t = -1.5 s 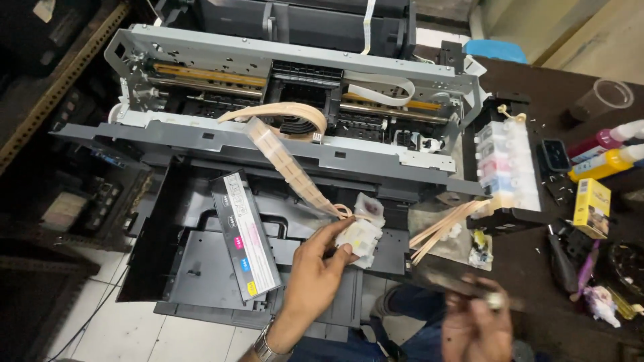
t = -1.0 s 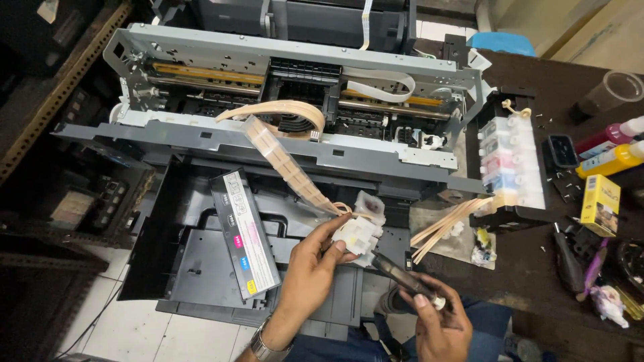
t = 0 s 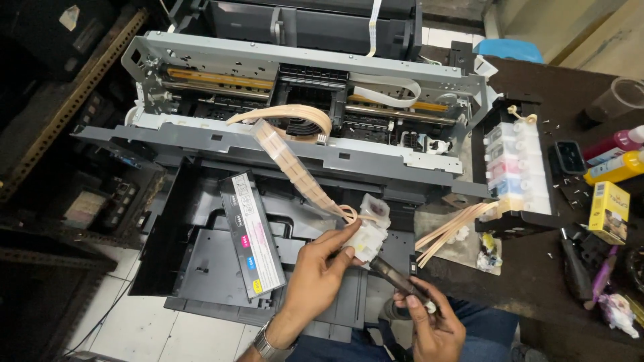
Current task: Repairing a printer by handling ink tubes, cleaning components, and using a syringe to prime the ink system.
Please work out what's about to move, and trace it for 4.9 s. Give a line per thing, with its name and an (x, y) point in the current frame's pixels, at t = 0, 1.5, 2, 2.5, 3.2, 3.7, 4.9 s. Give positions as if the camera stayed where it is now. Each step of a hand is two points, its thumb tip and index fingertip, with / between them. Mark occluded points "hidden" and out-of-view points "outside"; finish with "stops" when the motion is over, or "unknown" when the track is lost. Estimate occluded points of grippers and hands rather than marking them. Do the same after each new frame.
syringe with dark ink: (401, 284) (375, 286) (374, 284) (389, 281) (398, 288) (405, 285) hidden
yellow ink damper: (366, 240) (369, 246) (367, 242) (365, 241) (376, 240) (387, 238) (412, 248)
left hand: (353, 252)/(358, 221) (355, 252)/(364, 235) (351, 247)/(360, 232) (351, 246)/(358, 223) (359, 241)/(359, 218) (358, 240)/(357, 217) (355, 244)/(364, 226)
right hand: (409, 295)/(415, 279) (376, 297)/(378, 299) (381, 301)/(386, 304) (415, 295)/(403, 292) (422, 298)/(409, 295) (416, 312)/(418, 314) outside

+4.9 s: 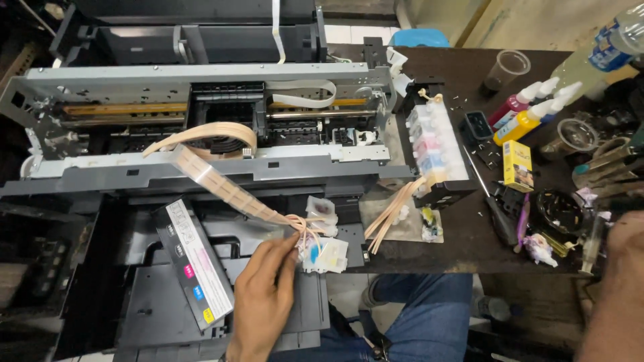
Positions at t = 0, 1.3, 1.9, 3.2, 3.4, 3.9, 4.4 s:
syringe with dark ink: hidden (617, 212) (456, 233) (352, 258) (358, 259) (359, 251) (353, 263)
magenta ink damper: (301, 251) (303, 252) (296, 255) (306, 254) (310, 253) (304, 266) (306, 254)
cyan ink damper: (313, 254) (313, 254) (313, 254) (326, 253) (332, 249) (331, 243) hidden
left hand: (293, 255)/(299, 235) (295, 268)/(295, 248) (301, 274)/(300, 251) (318, 273)/(305, 245) (320, 266)/(306, 249) (310, 273)/(296, 248) (322, 251)/(302, 220)
right hand: outside outside (474, 231)/(473, 234) (329, 269)/(333, 242) (337, 261)/(339, 241) (340, 255)/(342, 239) (328, 264)/(326, 250)

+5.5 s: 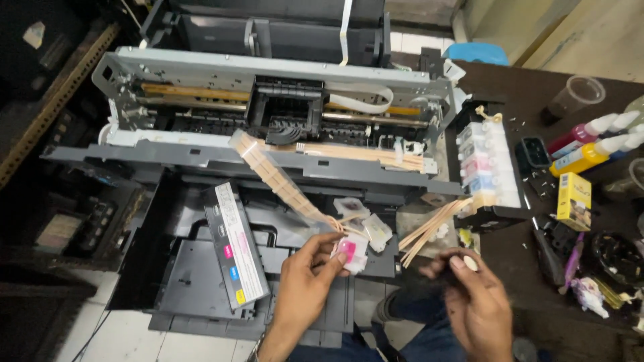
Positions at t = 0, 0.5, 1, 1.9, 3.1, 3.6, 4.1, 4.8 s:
syringe with dark ink: (449, 265) (440, 185) (430, 87) (260, 74) (317, 115) (319, 115) (354, 98) (369, 268)
magenta ink damper: (351, 253) (351, 253) (352, 252) (336, 257) (336, 257) (336, 257) (336, 257) (341, 260)
peach ink tube ribbon: (300, 149) (306, 146) (318, 131) (279, 121) (268, 131) (269, 134) (275, 136) (275, 136)
left hand: (347, 256)/(347, 237) (345, 253)/(345, 240) (348, 254)/(346, 239) (276, 177)/(255, 157) (243, 130)/(239, 104) (228, 129)/(225, 112) (190, 149)/(192, 127) (315, 276)/(319, 270)
right hand: (456, 264)/(444, 256) (410, 168)/(412, 142) (401, 114)/(403, 111) (250, 108)/(247, 100) (304, 140)/(297, 122) (311, 134)/(297, 125) (340, 116)/(338, 108) (345, 285)/(358, 246)

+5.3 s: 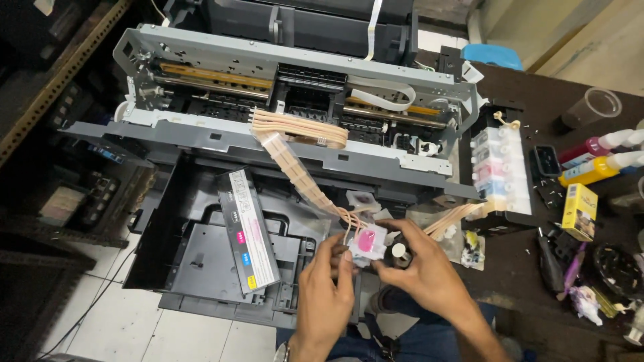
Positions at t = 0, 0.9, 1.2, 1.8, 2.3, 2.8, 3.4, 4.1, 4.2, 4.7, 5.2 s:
syringe with dark ink: (399, 252) (457, 240) (439, 243) (431, 252) (435, 253) (428, 253) (429, 244) (432, 244) stops
left hand: (346, 254)/(347, 237) (360, 243)/(355, 223) (361, 243)/(356, 220) (361, 244)/(355, 219) (367, 246)/(360, 221) (365, 248)/(355, 221) (363, 243)/(354, 218) (364, 248)/(356, 219) stops
right hand: (373, 265)/(375, 223) (474, 228)/(476, 212) (460, 242)/(470, 226) (439, 268)/(445, 245) (439, 266)/(442, 241) (434, 260)/(434, 246) (466, 262)/(462, 231) (469, 250)/(479, 249) (470, 251)/(475, 251) (471, 252)/(476, 253) (469, 256)/(478, 255)

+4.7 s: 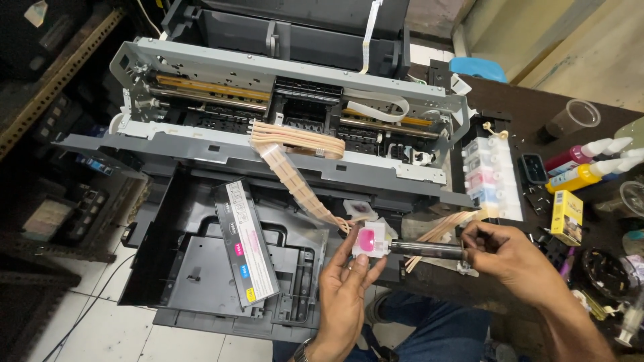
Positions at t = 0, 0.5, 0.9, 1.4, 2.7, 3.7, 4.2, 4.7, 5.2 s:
syringe with dark ink: (431, 251) (431, 254) (431, 255) (402, 284) (387, 287) stops
left hand: (364, 256)/(354, 227) (365, 256)/(351, 226) (364, 255)/(349, 223) (352, 252)/(349, 237) stops
right hand: (468, 257)/(473, 258) (466, 261)/(474, 260) (461, 261)/(476, 262) (422, 300)/(430, 304) (403, 298)/(403, 304) (409, 304)/(396, 305) (396, 300)/(399, 306) (400, 300)/(390, 311) (391, 305)/(381, 296)

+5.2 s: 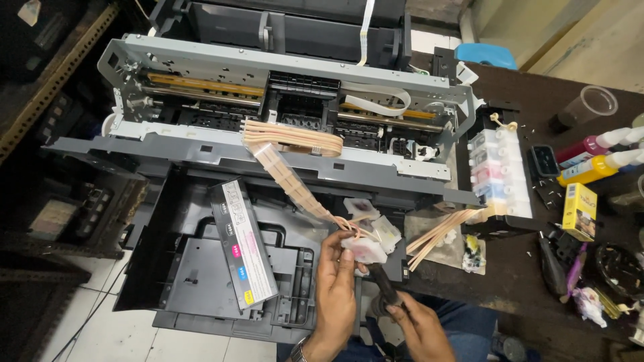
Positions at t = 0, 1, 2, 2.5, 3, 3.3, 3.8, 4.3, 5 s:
syringe with dark ink: (385, 287) (394, 286) (423, 287) (424, 290) (421, 287) (423, 289) (475, 286) outside outside
magenta ink damper: (364, 250) (363, 243) (363, 240) (357, 240) (353, 239) (355, 239) (359, 240) (361, 247) (364, 248)
left hand: (348, 250)/(353, 235) (349, 249)/(349, 229) (362, 250)/(349, 229) (355, 247)/(345, 230) (350, 248)/(339, 232) (351, 248)/(342, 234) (356, 248)/(346, 233) (359, 253)/(350, 236) (360, 255)/(350, 237)
right hand: (392, 306)/(383, 295) (397, 301)/(403, 319) (411, 284)/(413, 271) (411, 289)/(422, 271) (408, 286)/(416, 275) (409, 291)/(418, 278) (471, 279)/(470, 271) outside outside

